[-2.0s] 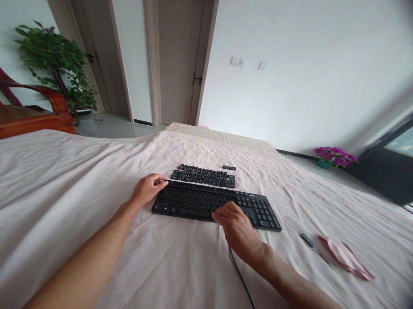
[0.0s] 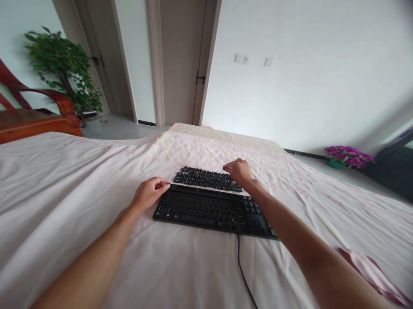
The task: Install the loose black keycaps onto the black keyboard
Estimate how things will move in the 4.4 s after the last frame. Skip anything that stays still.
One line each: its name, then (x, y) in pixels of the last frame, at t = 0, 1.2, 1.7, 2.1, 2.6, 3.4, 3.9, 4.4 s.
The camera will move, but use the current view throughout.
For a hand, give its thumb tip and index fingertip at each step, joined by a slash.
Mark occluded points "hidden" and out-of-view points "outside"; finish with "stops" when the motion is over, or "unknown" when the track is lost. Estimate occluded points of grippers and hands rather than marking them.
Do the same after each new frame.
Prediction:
right hand: (228, 169)/(225, 168) (230, 227)/(226, 230) (228, 228)/(225, 231) (231, 232)/(223, 230) (233, 236)/(222, 232) (237, 169)/(235, 168) (235, 170)/(235, 173) (237, 179)/(233, 176)

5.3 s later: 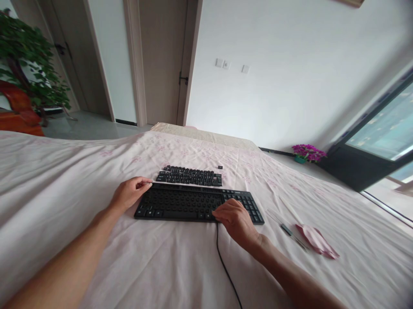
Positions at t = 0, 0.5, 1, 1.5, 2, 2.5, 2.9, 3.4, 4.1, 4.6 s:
black keycap: (220, 167) (220, 167) (220, 167) (220, 167) (220, 167) (220, 167) (220, 167) (220, 167) (221, 168) (222, 192)
right hand: (216, 215)/(212, 217) (218, 215)/(212, 218) (216, 217)/(212, 217) (220, 215)/(215, 212) (217, 219)/(213, 219) (219, 217)/(212, 219) (224, 223)/(211, 221) (225, 167)/(222, 165) (225, 169)/(222, 170) (223, 196)/(219, 191)

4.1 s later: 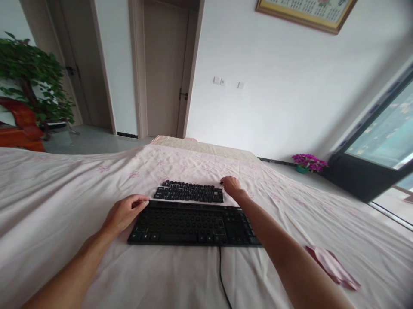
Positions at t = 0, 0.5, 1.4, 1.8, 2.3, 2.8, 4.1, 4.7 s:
black keycap: (221, 182) (223, 211) (222, 227) (226, 239) hidden hidden hidden hidden
right hand: (225, 183)/(222, 183) (224, 215)/(219, 209) (222, 232)/(217, 223) (230, 239)/(223, 235) (228, 241)/(222, 241) (234, 246)/(222, 240) (161, 194)/(160, 194) (159, 194)/(159, 195)

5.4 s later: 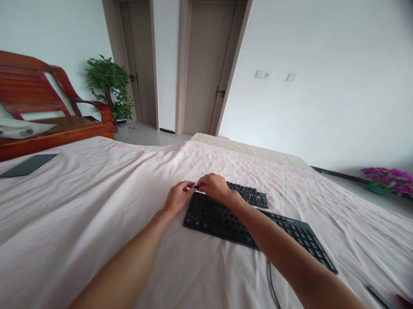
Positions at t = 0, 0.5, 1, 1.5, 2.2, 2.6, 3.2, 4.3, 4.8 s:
black keycap: (196, 186) (197, 189) (198, 207) (194, 216) (194, 218) hidden hidden hidden hidden
left hand: (194, 188)/(195, 185) (195, 185)/(193, 187) (189, 182)/(190, 187) (192, 186)/(191, 189) (192, 188)/(192, 190) (193, 188)/(192, 191) (193, 189)/(193, 191) (192, 192)/(192, 193) (191, 192)/(192, 193)
right hand: (201, 188)/(198, 186) (200, 192)/(198, 189) (201, 208)/(195, 203) (197, 217)/(191, 216) (198, 214)/(193, 218) (198, 216)/(193, 222) (198, 224)/(193, 228) (210, 186)/(207, 186) (213, 190)/(211, 191)

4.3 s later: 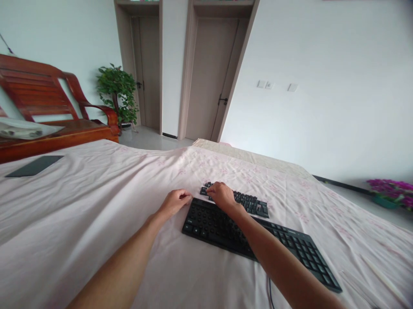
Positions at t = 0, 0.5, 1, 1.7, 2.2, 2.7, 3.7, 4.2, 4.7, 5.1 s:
black keycap: hidden (210, 199) (202, 196) (205, 200) (205, 211) (202, 224) (200, 225) hidden hidden hidden
left hand: (192, 198)/(192, 199) (191, 198)/(192, 199) (202, 194)/(200, 194) (205, 198)/(201, 197) (204, 200)/(201, 199) (195, 195)/(193, 194) (195, 198)/(193, 196) stops
right hand: (210, 193)/(207, 192) (213, 197)/(211, 198) (205, 196)/(202, 195) (208, 202)/(203, 200) (207, 214)/(206, 210) (203, 228)/(202, 222) stops

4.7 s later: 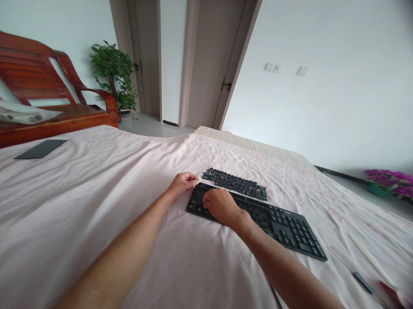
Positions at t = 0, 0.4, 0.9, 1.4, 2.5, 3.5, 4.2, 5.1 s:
black keycap: hidden hidden hidden hidden hidden (210, 181) (212, 190) (210, 204)
left hand: (200, 182)/(198, 181) (201, 183)/(198, 181) (200, 184)/(199, 181) (201, 184)/(199, 182) (199, 182)/(198, 181) (206, 179)/(205, 179) (212, 186)/(209, 184) (200, 184)/(200, 182)
right hand: (207, 204)/(204, 204) (206, 205)/(205, 205) (205, 204)/(207, 205) (206, 206)/(209, 206) (219, 185)/(218, 183) (213, 182)/(214, 181) (215, 194)/(210, 187) (215, 209)/(208, 207)

